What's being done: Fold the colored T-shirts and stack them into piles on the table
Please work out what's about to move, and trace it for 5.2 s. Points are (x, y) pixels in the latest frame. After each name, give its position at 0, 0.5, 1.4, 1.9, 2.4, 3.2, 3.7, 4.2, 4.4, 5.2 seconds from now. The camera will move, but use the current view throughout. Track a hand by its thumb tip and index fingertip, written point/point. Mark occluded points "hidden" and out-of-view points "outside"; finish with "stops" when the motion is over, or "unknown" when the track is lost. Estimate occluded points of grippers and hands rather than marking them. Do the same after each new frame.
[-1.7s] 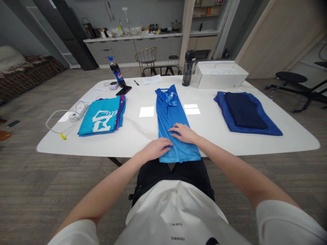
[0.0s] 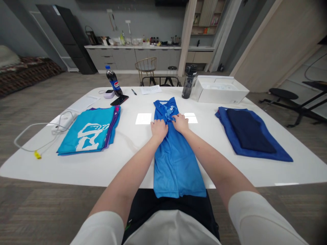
blue gradient T-shirt: (174, 143) (174, 142) (174, 142) (174, 141) (174, 142) (170, 127) (168, 110) (168, 119) (168, 119) (168, 114)
left hand: (166, 125)/(163, 124) (169, 122)/(169, 123) (168, 138)/(171, 134) (154, 173)/(165, 177) (160, 183)/(162, 185) (161, 117)/(158, 117) (159, 90)/(158, 90) (166, 105)/(166, 102) (167, 105)/(164, 102) (169, 113)/(168, 108)
right hand: (173, 120)/(172, 118) (176, 118)/(174, 118) (180, 143)/(178, 137) (199, 172)/(198, 178) (198, 179)/(197, 182) (178, 117)/(180, 119) (177, 90)/(177, 93) (168, 103)/(167, 101) (168, 103)/(170, 101) (170, 110)/(169, 107)

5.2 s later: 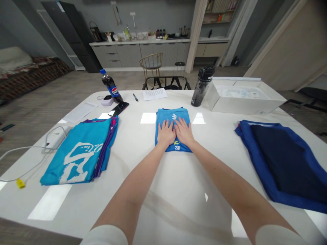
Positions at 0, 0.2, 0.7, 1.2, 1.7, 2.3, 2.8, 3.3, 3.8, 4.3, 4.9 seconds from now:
blue gradient T-shirt: (174, 129) (175, 129) (175, 133) (176, 139) (176, 143) (179, 176) (179, 177) (181, 174) (197, 197) (234, 231) hidden
left hand: (174, 128)/(173, 121) (173, 128)/(174, 125) (177, 145)/(175, 135) (166, 152)/(166, 143) (155, 152)/(155, 148) (151, 195)/(150, 197) (163, 145)/(158, 134) unknown
right hand: (176, 125)/(175, 119) (176, 134)/(176, 128) (176, 138)/(178, 130) (188, 151)/(190, 141) (195, 154)/(196, 155) (206, 201)/(207, 205) (191, 148)/(197, 145) (191, 146)/(192, 144) (201, 145)/(197, 148) (234, 152)/(230, 147) unknown

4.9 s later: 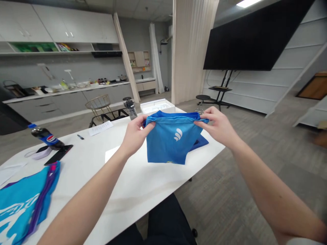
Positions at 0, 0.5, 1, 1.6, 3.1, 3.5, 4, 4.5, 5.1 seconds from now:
blue gradient T-shirt: (170, 138) (191, 152) (184, 133) stops
turquoise T-shirt with white print: (18, 208) (18, 208) (18, 208) (18, 208) outside (73, 165) (138, 160) (128, 166) (128, 165)
left hand: (154, 124)/(153, 123) (176, 134)/(175, 136) (168, 119)/(166, 118) (146, 142)/(148, 143) outside/(3, 193) (112, 149)/(115, 150) (128, 153)/(124, 150) (130, 144)/(127, 140) (104, 149)/(109, 148)
right hand: (194, 122)/(195, 121) (196, 126)/(198, 127) (184, 113)/(185, 110) (158, 136)/(158, 138) (75, 189)/(77, 192) (127, 145)/(129, 146) (144, 157)/(144, 154) (123, 179)/(122, 176) (134, 152)/(135, 154)

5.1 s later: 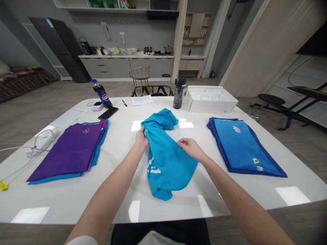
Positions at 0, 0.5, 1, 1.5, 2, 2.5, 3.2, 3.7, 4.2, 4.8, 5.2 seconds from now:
turquoise T-shirt with white print: (166, 153) (160, 154) (156, 151) (151, 148) (143, 148) (153, 139) (157, 138) (157, 135) (157, 129) (157, 131) (149, 145)
left hand: (146, 125)/(151, 126) (156, 131)/(158, 127) unknown
right hand: (177, 143)/(177, 145) (167, 135)/(168, 131) (159, 123)/(161, 120) (149, 125)/(151, 123) (139, 126)/(144, 126) (186, 121)/(187, 123) (200, 124)/(204, 124) (172, 122)/(175, 118) (173, 117)/(176, 114) (176, 143)/(179, 143) (167, 156)/(165, 155)

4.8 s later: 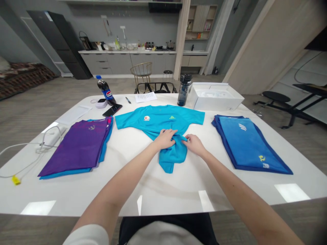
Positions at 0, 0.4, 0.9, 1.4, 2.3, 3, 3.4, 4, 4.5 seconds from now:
turquoise T-shirt with white print: (165, 128) (162, 135) (157, 139) (164, 150) (163, 154) (166, 154) (165, 154) (165, 148) (166, 148)
left hand: (173, 140)/(178, 130) (147, 158)/(157, 157) (149, 176)/(150, 170) (140, 187)/(140, 184) (150, 191)/(149, 170) (154, 140)/(151, 132) (155, 117)/(152, 113) (157, 114)/(151, 110) (154, 113)/(148, 110)
right hand: (182, 140)/(184, 140) (175, 153)/(172, 152) (175, 162)/(171, 157) (214, 175)/(215, 170) (194, 186)/(191, 169) (179, 139)/(182, 131) (167, 114)/(169, 113) (165, 114)/(169, 110) (170, 113)/(174, 110)

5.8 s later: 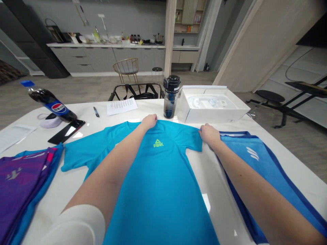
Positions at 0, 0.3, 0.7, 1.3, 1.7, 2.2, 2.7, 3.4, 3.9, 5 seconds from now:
turquoise T-shirt with white print: (151, 177) (149, 177) (120, 188) (129, 183) (128, 184) (129, 184) (131, 184) (122, 208) (112, 224) outside
right hand: (200, 130)/(201, 131) (194, 126)/(199, 131) (123, 114)/(127, 119) (143, 124)/(142, 121) (154, 115)/(155, 116) (146, 126)/(150, 122) (147, 123)/(150, 117) (156, 198)/(156, 185) outside outside

